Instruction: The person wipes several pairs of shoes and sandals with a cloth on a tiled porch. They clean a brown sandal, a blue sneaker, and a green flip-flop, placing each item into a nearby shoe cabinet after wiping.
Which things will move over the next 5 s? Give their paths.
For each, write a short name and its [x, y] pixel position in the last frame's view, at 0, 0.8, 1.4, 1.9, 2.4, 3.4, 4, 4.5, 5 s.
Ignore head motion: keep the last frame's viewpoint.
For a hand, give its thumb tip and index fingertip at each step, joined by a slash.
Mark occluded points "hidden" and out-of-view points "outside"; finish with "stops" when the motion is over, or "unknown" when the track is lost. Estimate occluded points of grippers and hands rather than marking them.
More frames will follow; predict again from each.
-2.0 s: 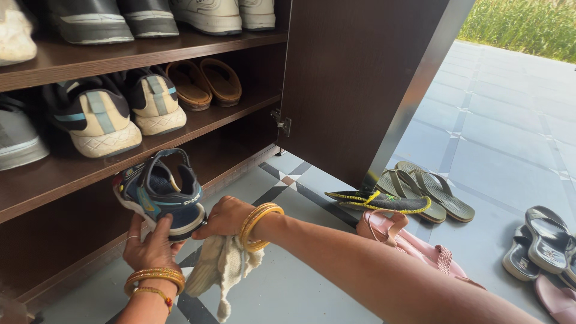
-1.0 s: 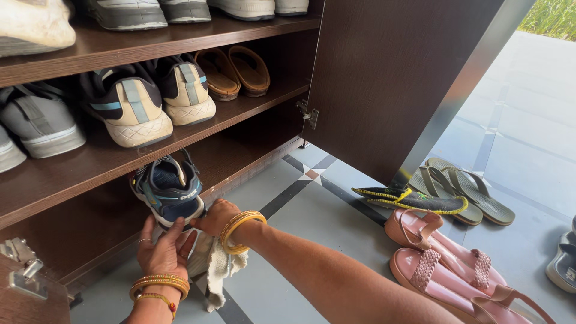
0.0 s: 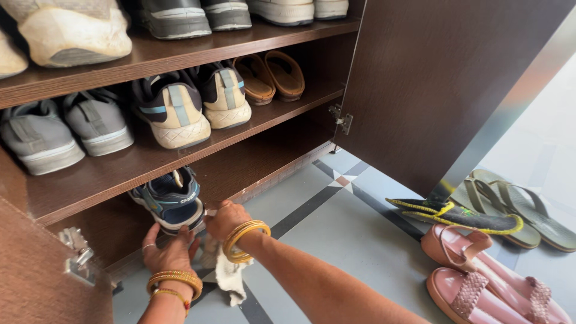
blue strapped sandal: [171, 200] [146, 210] [125, 219] [118, 218] [113, 220] hidden hidden hidden hidden
beige patterned cloth: [225, 268] [213, 276] [189, 278] [184, 269] [185, 272] [349, 234] [557, 242] outside outside
left hand: [188, 228]/[158, 225] [160, 238]/[135, 235] [115, 245]/[131, 238] [144, 245]/[102, 234] [142, 255]/[114, 243] [320, 183]/[321, 191] [570, 162]/[539, 179] outside outside
right hand: [204, 220]/[217, 211] [163, 229]/[171, 205] [137, 238]/[152, 211] [149, 239]/[159, 215] [135, 224]/[147, 211] [355, 217]/[343, 194] outside outside outside

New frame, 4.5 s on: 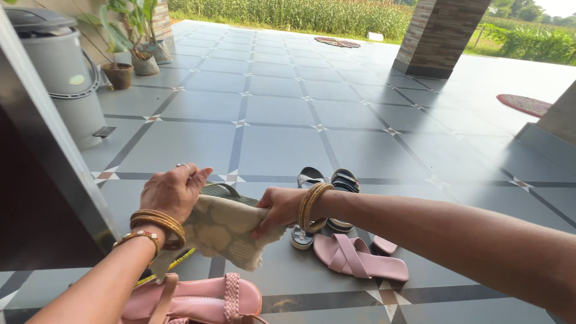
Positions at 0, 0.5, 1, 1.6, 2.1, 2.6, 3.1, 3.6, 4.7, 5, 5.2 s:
beige patterned cloth: [225, 229] [275, 224] [295, 200] [300, 209] [304, 216] [296, 208] [299, 230] [295, 234] [311, 240] [310, 234] [303, 219]
green flip-flop: [197, 214] [197, 214] [197, 214] [197, 214] [197, 214] [197, 214] [197, 214] [204, 210] [267, 247] [285, 243] [304, 234]
green flip-flop: [223, 193] [223, 193] [223, 193] [223, 193] [223, 193] [223, 193] [223, 193] [223, 193] [262, 191] stops
left hand: [208, 169]/[195, 180] [257, 180]/[242, 195] [254, 211]/[249, 211] [260, 223]/[258, 215] [270, 211]/[264, 216] [268, 190]/[267, 196] [245, 210]/[245, 210] [242, 197]/[232, 189] [266, 235]/[246, 226] [270, 225]/[248, 221] [286, 214]/[282, 215]
right hand: [254, 237]/[258, 229] [288, 205]/[296, 209] [321, 168]/[324, 174] [327, 154]/[319, 162] [312, 178]/[317, 187] [311, 180]/[305, 178] [302, 187]/[296, 187] [291, 202]/[286, 203] [310, 194]/[302, 195] [300, 216]/[297, 208] [304, 215]/[300, 209]

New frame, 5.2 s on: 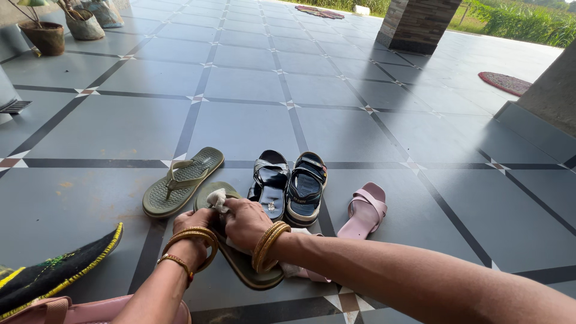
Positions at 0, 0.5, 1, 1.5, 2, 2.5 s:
beige patterned cloth: [227, 221] [195, 215] [221, 238] [124, 169] [157, 155] [267, 230]
green flip-flop: [236, 236] [192, 216] [185, 230] [127, 205] [165, 214] [160, 214]
left hand: [214, 212]/[211, 213] [142, 146]/[191, 160] [66, 111]/[160, 127] outside/[64, 81] [62, 90]/[145, 107] [87, 76]/[167, 119]
right hand: [227, 216]/[224, 208] [197, 224]/[181, 217] [191, 223]/[181, 193] [102, 184]/[64, 159] [147, 194]/[132, 143] [261, 182]/[243, 160]

